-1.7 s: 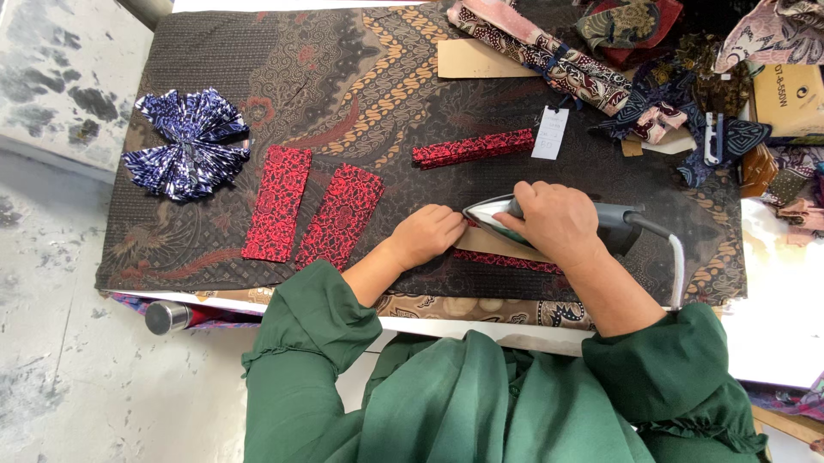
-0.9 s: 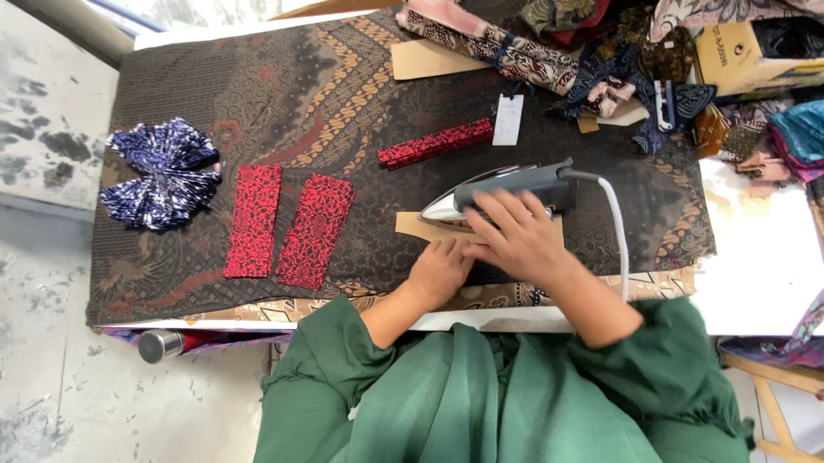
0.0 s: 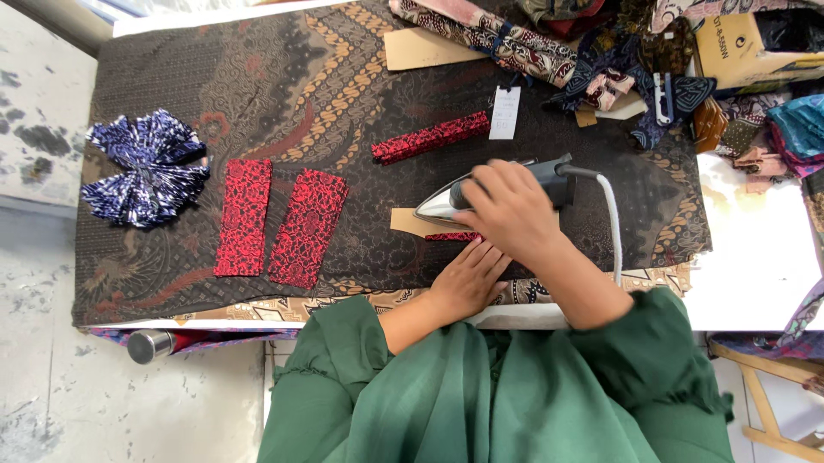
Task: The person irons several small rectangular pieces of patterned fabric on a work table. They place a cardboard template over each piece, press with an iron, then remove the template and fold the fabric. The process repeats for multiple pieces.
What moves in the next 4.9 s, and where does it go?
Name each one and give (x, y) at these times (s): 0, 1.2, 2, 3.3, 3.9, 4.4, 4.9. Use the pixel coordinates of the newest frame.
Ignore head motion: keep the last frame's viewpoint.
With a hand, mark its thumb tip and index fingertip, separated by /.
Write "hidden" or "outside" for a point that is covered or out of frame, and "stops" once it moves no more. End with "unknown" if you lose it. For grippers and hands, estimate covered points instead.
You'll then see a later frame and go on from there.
gray and silver clothes iron: (500, 195) (583, 253) (510, 247) outside (782, 222) stops
tapered cardboard template strip: (466, 226) (471, 230) (466, 226) (492, 225) (481, 221) (350, 231) (305, 229)
red patterned fabric piece: (466, 235) (480, 227) (491, 222) (491, 222) (487, 224) (493, 216) (488, 213)
left hand: (506, 287)/(512, 250) (478, 255)/(490, 226) (416, 229)/(415, 218) (447, 258)/(446, 231) (418, 217)/(410, 205) (278, 243)/(283, 236) (436, 272)/(439, 233)
right hand: (462, 218)/(470, 189) (525, 251)/(553, 232) (458, 249)/(482, 236) outside (542, 206)/(538, 204) (550, 206)/(543, 199) (522, 245)/(514, 233)

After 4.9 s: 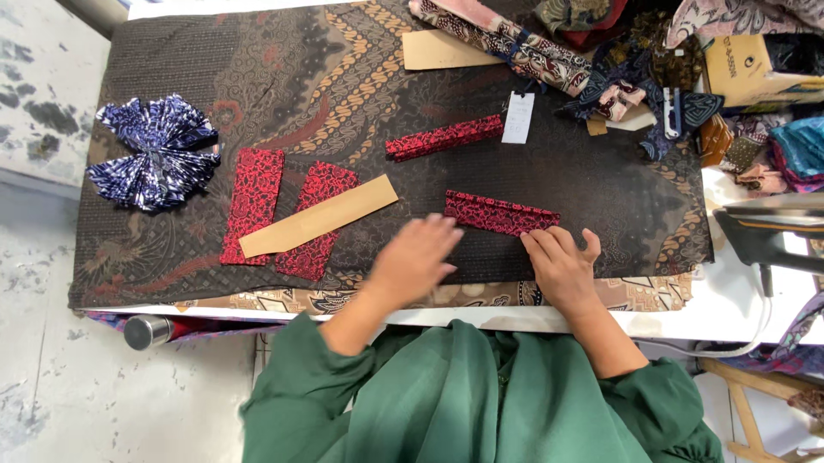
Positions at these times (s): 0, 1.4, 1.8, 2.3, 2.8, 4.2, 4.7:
gray and silver clothes iron: (776, 234) (776, 234) (776, 234) (776, 234) (776, 234) (571, 232) (558, 225)
red patterned fabric piece: (501, 215) (496, 235) (497, 235) (492, 237) (490, 239) (475, 236) (465, 236)
left hand: (448, 270)/(454, 231) (463, 248)/(473, 232) (461, 249)/(472, 232) (476, 263)/(493, 232) (485, 264)/(514, 236) (442, 248)/(459, 219) (440, 249)/(448, 235)
right hand: (534, 247)/(527, 235) (546, 244)/(533, 239) (551, 246)/(534, 236) (563, 250)/(549, 232) (560, 247)/(548, 233) (518, 243)/(549, 229) (509, 232)/(536, 222)

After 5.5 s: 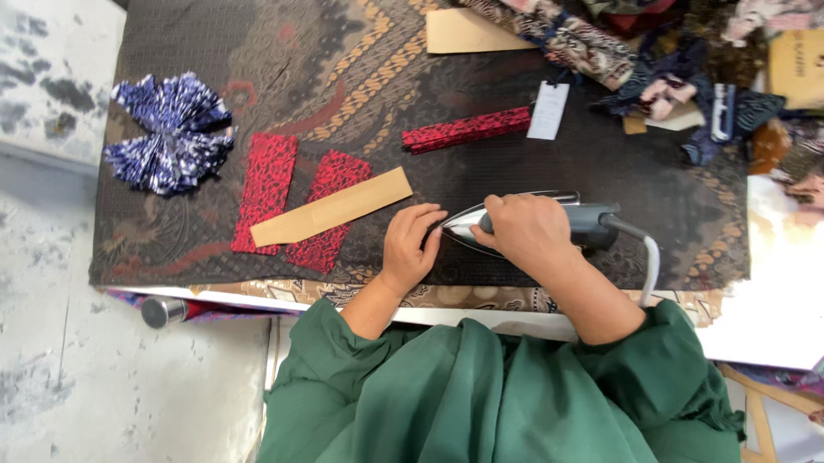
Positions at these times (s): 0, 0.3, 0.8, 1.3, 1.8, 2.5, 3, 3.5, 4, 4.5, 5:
gray and silver clothes iron: (530, 224) (650, 246) outside (807, 267) stops
tapered cardboard template strip: (332, 208) (332, 208) (332, 208) (332, 208) (332, 208) (332, 208) (332, 208) (374, 237) (469, 259) (467, 272) (477, 299)
red patterned fabric piece: (505, 234) (515, 234) (515, 234) (525, 231) (468, 117) (459, 118) (460, 126) stops
red patterned fabric piece: (330, 208) (330, 208) (330, 208) (330, 208) (330, 208) (330, 208) (330, 208) (330, 208) (325, 208) (304, 205) (478, 243)
left hand: (439, 229)/(442, 215) (461, 240)/(460, 234) (467, 240)/(464, 237) (482, 236)/(479, 225) (414, 122)/(407, 109) (450, 154)/(442, 107) (431, 149)/(425, 119) (420, 232)/(405, 224) (306, 207)/(297, 211) (286, 213)/(283, 201) (469, 230)/(482, 214)
right hand: (473, 230)/(500, 220) (593, 219)/(625, 223) outside (559, 240)/(571, 210) (516, 110)/(513, 100) (454, 149)/(456, 105) (465, 160)/(473, 112) (435, 247)/(433, 231) (543, 278)/(541, 273) (544, 291)/(537, 284) (570, 299)/(563, 293)

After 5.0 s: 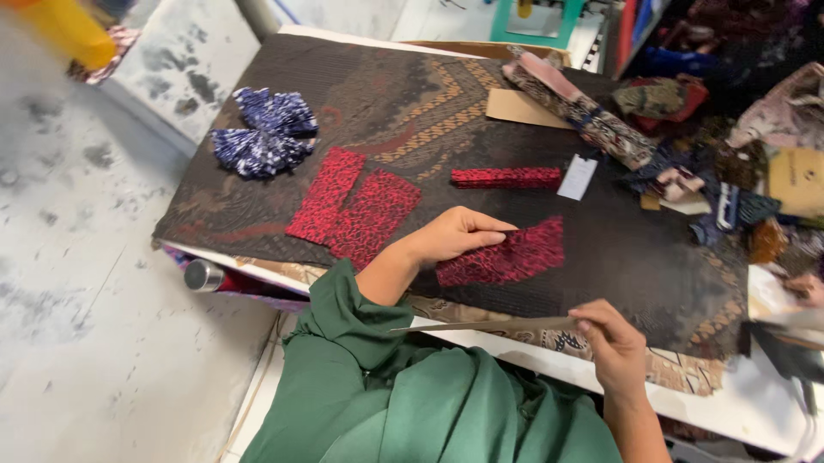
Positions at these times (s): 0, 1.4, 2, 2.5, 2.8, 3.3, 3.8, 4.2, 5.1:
tapered cardboard template strip: (489, 324) (512, 265) stops
red patterned fabric piece: (505, 256) (533, 255) (533, 255) (539, 265) (548, 263) (533, 261) stops
left hand: (500, 239)/(513, 230) (475, 250)/(483, 238) (470, 264)/(473, 250) (545, 257)/(547, 246) (537, 268)/(540, 262) (504, 252)/(511, 239) (495, 253)/(500, 241) (493, 254)/(491, 247) (508, 268)/(534, 249)
right hand: (579, 324)/(573, 317) (559, 295)/(568, 272) (553, 294)/(567, 272) (553, 295)/(568, 271) (558, 286)/(576, 260) (562, 286)/(573, 259) (565, 287)/(577, 261) (566, 284)/(578, 260) outside

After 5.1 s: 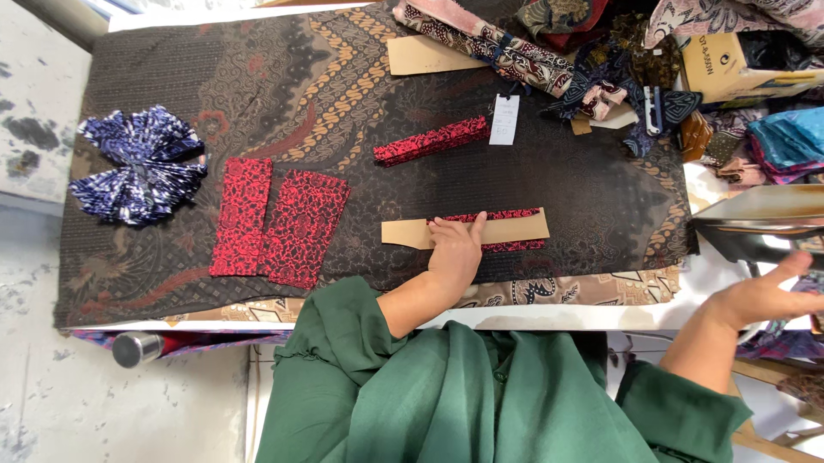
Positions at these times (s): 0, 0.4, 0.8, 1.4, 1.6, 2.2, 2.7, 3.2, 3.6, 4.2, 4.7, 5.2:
gray and silver clothes iron: (765, 229) (652, 171) (523, 196) (492, 195) (492, 195) (492, 195) (506, 195) (638, 239) (586, 254) (532, 250) (512, 250) (563, 251)
red patterned fabric piece: (491, 229) (489, 229) (491, 248) (490, 248) (484, 243) (478, 243) (468, 242) (484, 232) stops
left hand: (462, 239)/(482, 212) (461, 238)/(480, 210) (442, 248)/(446, 227) (459, 266)/(462, 249) (459, 256)/(461, 245) (500, 287)/(508, 250) (499, 286)/(508, 250) (501, 286)/(510, 250) (469, 257)/(470, 238) (441, 239)/(432, 235) (423, 230)/(421, 223) (441, 259)/(442, 241)
right hand: (810, 251)/outside (637, 174)/(678, 180) (482, 204)/(514, 187) (459, 224)/(458, 179) (496, 248)/(511, 224) (517, 225)/(530, 216) (456, 206)/(473, 189) (589, 217)/(618, 218) (532, 243)/(558, 243) (477, 245)/(500, 245) (454, 244)/(476, 240) (512, 236)/(533, 226)

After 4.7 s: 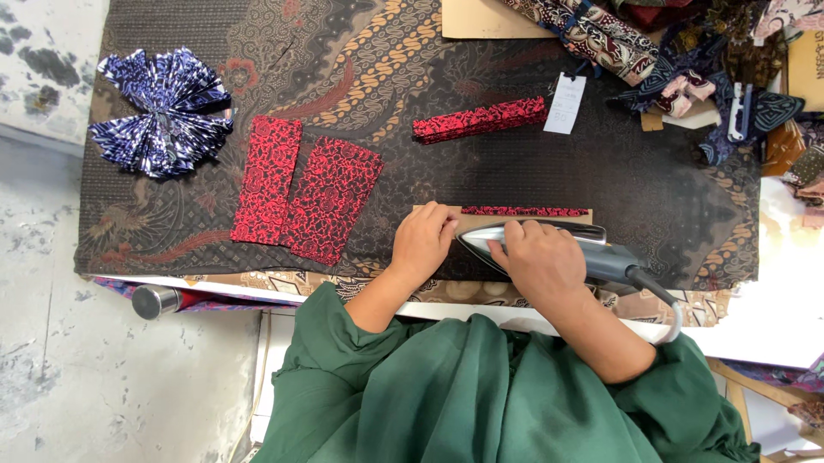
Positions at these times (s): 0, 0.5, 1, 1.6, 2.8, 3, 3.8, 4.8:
gray and silver clothes iron: (551, 252) (608, 258) outside outside stops
tapered cardboard template strip: (502, 221) (504, 221) (520, 231) (507, 222) (319, 184) stops
red patterned fabric piece: (523, 213) (523, 213) (523, 213) (517, 219) (523, 212) (518, 217) (515, 231) (510, 233)
left hand: (456, 222)/(454, 214) (473, 256)/(476, 237) (475, 244)/(476, 223) (456, 223)/(448, 205) (487, 261)/(489, 211) (469, 238)/(475, 205) (470, 241)/(484, 225) (466, 248)/(482, 226)
right hand: (490, 243)/(515, 241) (556, 241)/(582, 233) outside (547, 260)/(570, 215) (573, 223)/(574, 216) (562, 211)/(564, 204) (561, 243)/(556, 240) (566, 251)/(555, 239)

